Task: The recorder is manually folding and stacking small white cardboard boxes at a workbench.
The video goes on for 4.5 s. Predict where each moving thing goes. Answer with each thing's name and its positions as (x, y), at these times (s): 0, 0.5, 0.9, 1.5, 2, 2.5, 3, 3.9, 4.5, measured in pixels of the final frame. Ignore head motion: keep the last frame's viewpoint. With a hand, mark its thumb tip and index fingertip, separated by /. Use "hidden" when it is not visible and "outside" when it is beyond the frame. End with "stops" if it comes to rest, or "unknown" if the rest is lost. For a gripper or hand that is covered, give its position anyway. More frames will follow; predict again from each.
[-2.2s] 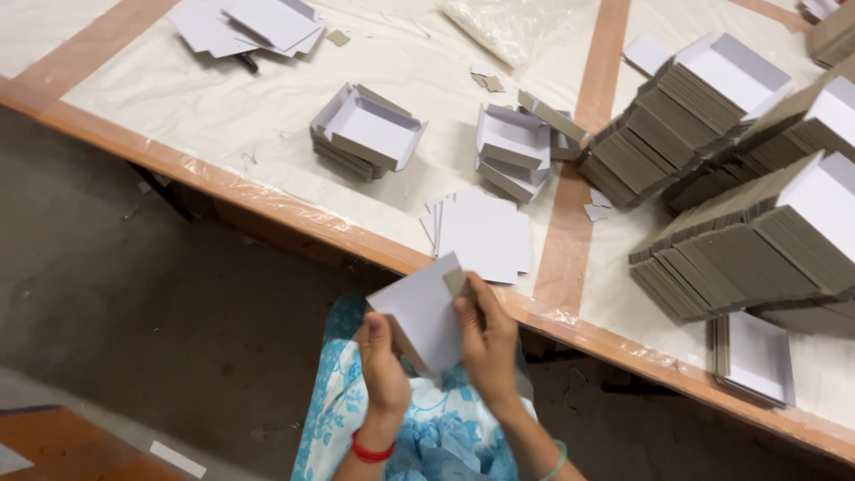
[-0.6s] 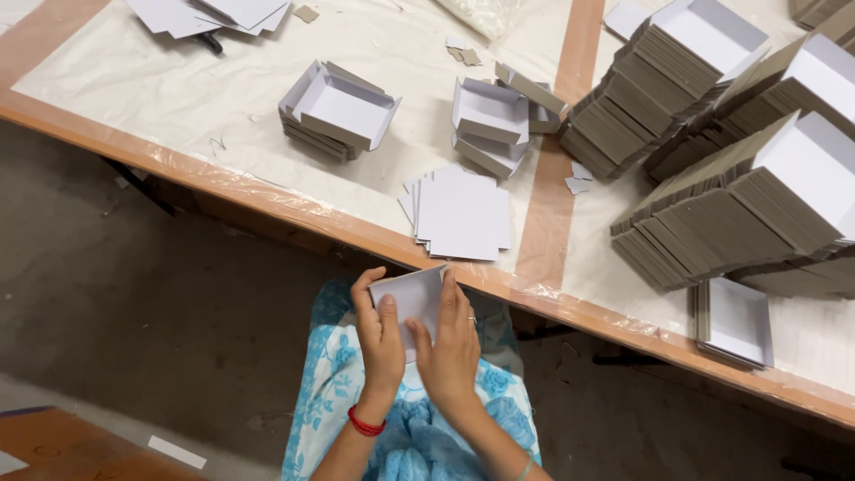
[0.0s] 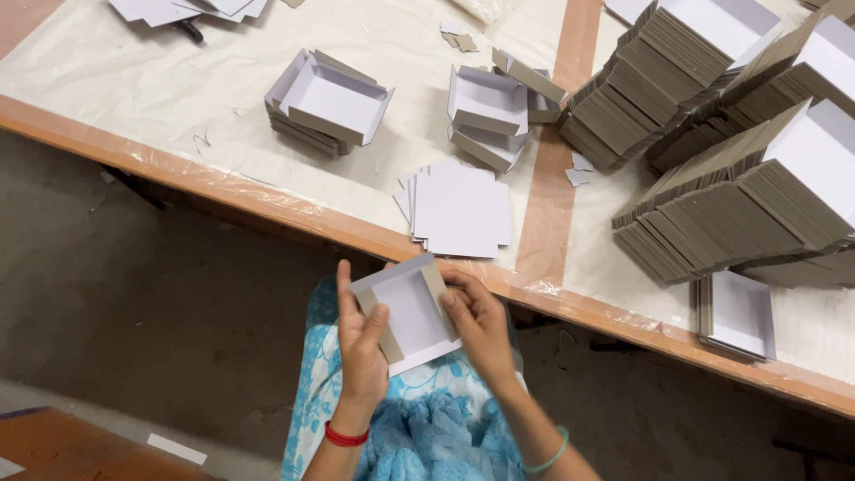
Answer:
white cardboard box tray: (406, 314) (418, 207) (416, 197) (386, 225) (382, 227) hidden hidden hidden hidden
white cardboard box tray: (488, 100) (488, 100) (460, 111) (414, 186) (415, 199) hidden hidden hidden hidden
white cardboard box tray: (529, 76) (529, 76) (529, 76) (529, 76) (495, 87) (407, 202) (419, 196) (425, 203) hidden
white cardboard box tray: (544, 107) (544, 107) (544, 107) (544, 107) (544, 107) (544, 107) (544, 107) (483, 66) (421, 205)
left hand: (384, 304)/(350, 263) (406, 217)/(393, 188) (405, 212)/(392, 177) (385, 215)/(391, 188) (385, 204)/(384, 180) (378, 199)/(395, 183) (379, 197)/(393, 178) (393, 213)/(394, 184) (392, 211)/(387, 179)
right hand: (450, 289)/(452, 266) (496, 125)/(493, 88) (460, 165)/(461, 150) (397, 225)/(396, 210) (518, 105)/(499, 68) (450, 203)/(454, 206) (467, 192)/(467, 192) (513, 105)/(506, 98) (467, 236)/(443, 232)

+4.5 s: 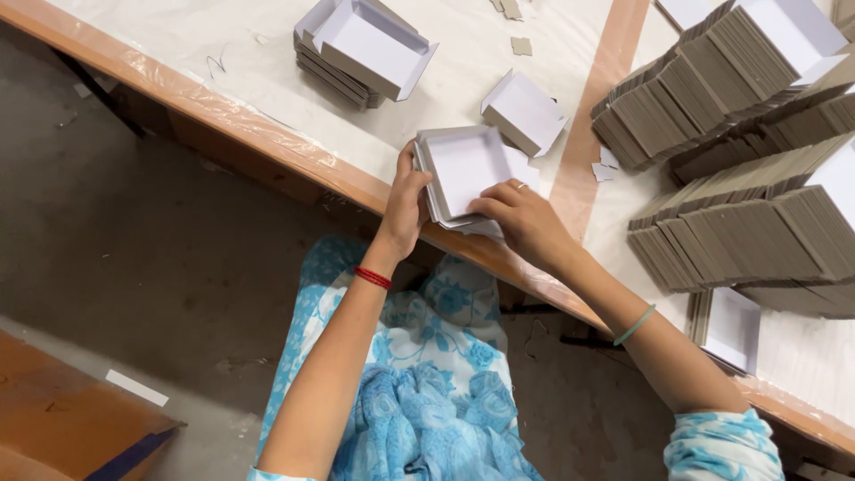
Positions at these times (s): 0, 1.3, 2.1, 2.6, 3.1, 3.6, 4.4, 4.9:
white cardboard box tray: (524, 114) (471, 177) (467, 175) (493, 15) outside (383, 2) outside (384, 12)
left hand: (425, 174)/(423, 139) (428, 172)/(418, 131) (436, 170)/(420, 133) (413, 99)/(350, 42) (355, 68)/(333, 7) (343, 57)/(311, 2) (320, 35)/(311, 32) (318, 39)/(309, 34)
right hand: (496, 216)/(473, 208) (500, 226)/(484, 214) (488, 187)/(507, 151) (504, 50)/(486, 51) outside outside/(417, 8) outside outside

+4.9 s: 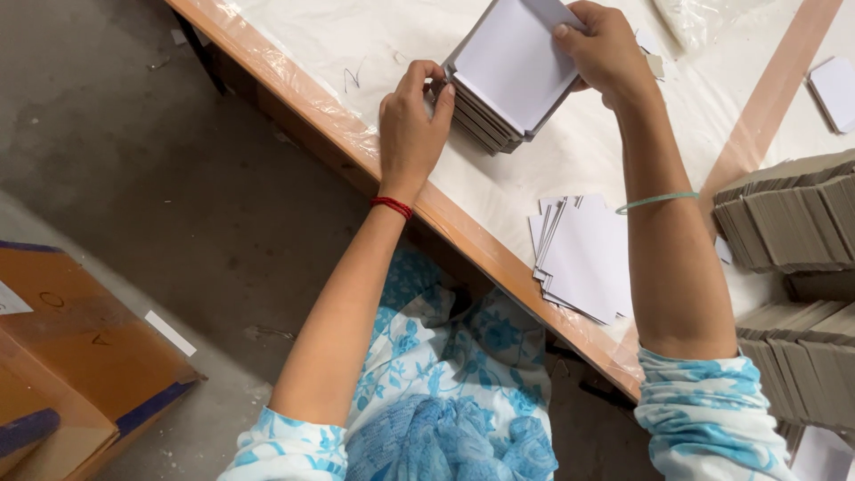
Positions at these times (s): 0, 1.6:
white cardboard box tray: (516, 60) (494, 77)
stack of nested cardboard trays: (490, 114) (468, 110)
left hand: (450, 85)/(442, 79) (466, 117)/(441, 68)
right hand: (558, 24)/(553, 18) (506, 89)/(514, 108)

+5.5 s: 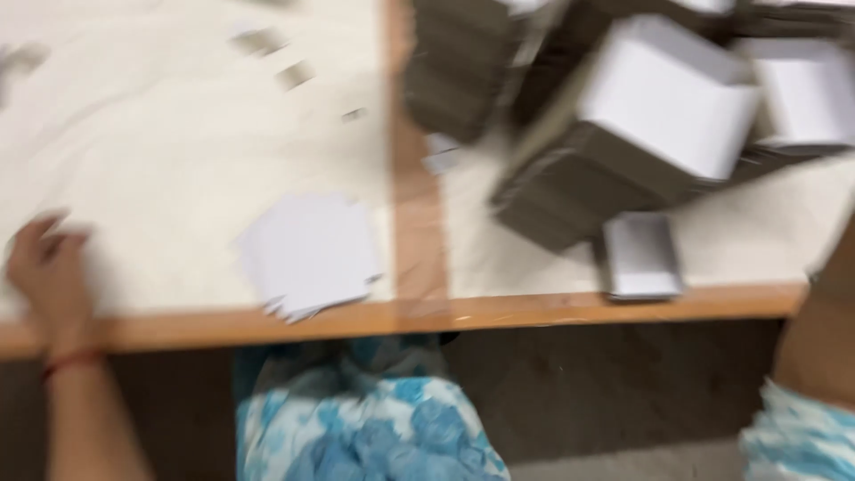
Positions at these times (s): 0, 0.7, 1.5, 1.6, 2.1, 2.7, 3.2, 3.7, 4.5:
white cardboard box blank: (315, 254) (282, 253) (246, 264) (235, 260) (212, 246) (193, 265) (247, 252) (241, 243) (208, 291)
left hand: (78, 245)/(71, 224) (195, 322)/(157, 294) (172, 329)/(152, 300) (164, 303)/(182, 285) (164, 283)/(127, 260) (122, 309)/(126, 279) (149, 299)/(165, 261) (206, 297)/(131, 258) (93, 326)/(96, 278)

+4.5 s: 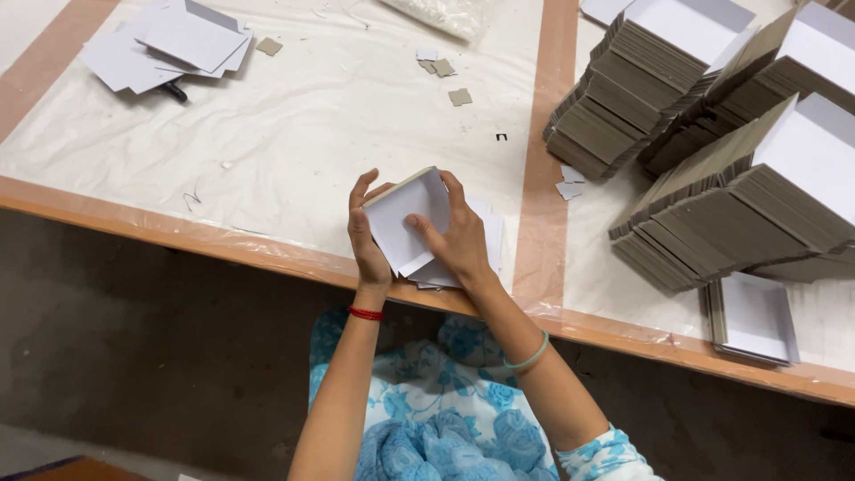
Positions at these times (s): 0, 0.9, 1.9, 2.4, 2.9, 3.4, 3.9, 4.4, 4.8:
white cardboard box blank: (409, 222) (399, 225) (412, 201) (355, 181) stops
white cardboard box blank: (468, 250) (468, 250) (468, 250) (468, 250) (468, 250) (468, 250) (434, 241) (446, 240) (445, 245)
left hand: (364, 206)/(369, 174) (341, 206)/(363, 182) (385, 202)/(389, 182) (404, 205)/(341, 178) (440, 228)/(421, 188) (436, 224)/(419, 189) (440, 220)/(424, 190) (448, 222)/(435, 185) (448, 221)/(429, 183)
right hand: (407, 216)/(440, 170) (427, 206)/(426, 181) (432, 204)/(431, 191) (479, 189)/(482, 181) (448, 212)/(464, 194) (452, 206)/(461, 191) (469, 189)/(472, 185) (478, 188)/(492, 172) (477, 190)/(484, 183)

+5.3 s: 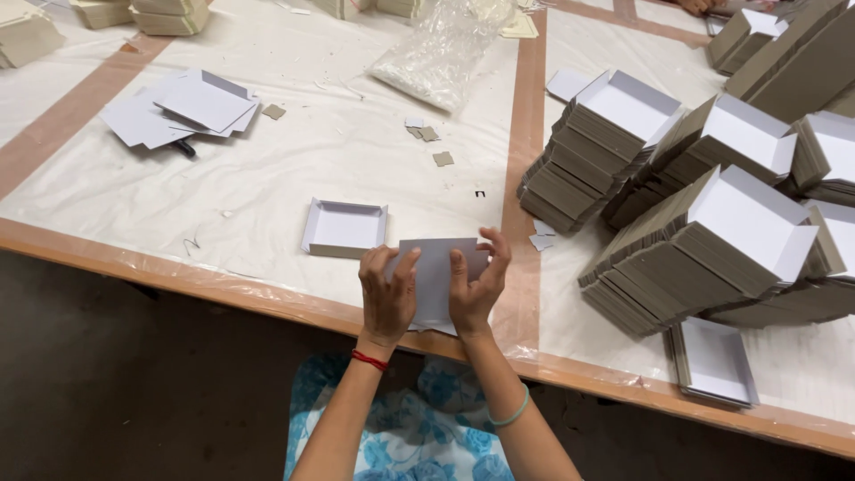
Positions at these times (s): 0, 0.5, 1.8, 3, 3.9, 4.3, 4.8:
white cardboard box blank: (436, 278) (440, 273) (392, 429) (402, 421) (400, 428) (384, 415) (331, 326)
left hand: (415, 270)/(416, 251) (391, 260)/(379, 233) (331, 410)/(353, 386) (369, 414)/(371, 394) (381, 402)/(384, 389) (360, 399)/(364, 388) (337, 357)/(331, 333)
right hand: (456, 252)/(483, 234) (455, 275)/(476, 253) (419, 411)/(426, 374) (412, 422)/(429, 386) (428, 399)/(431, 382) (421, 403)/(420, 394) (454, 388)/(433, 379)

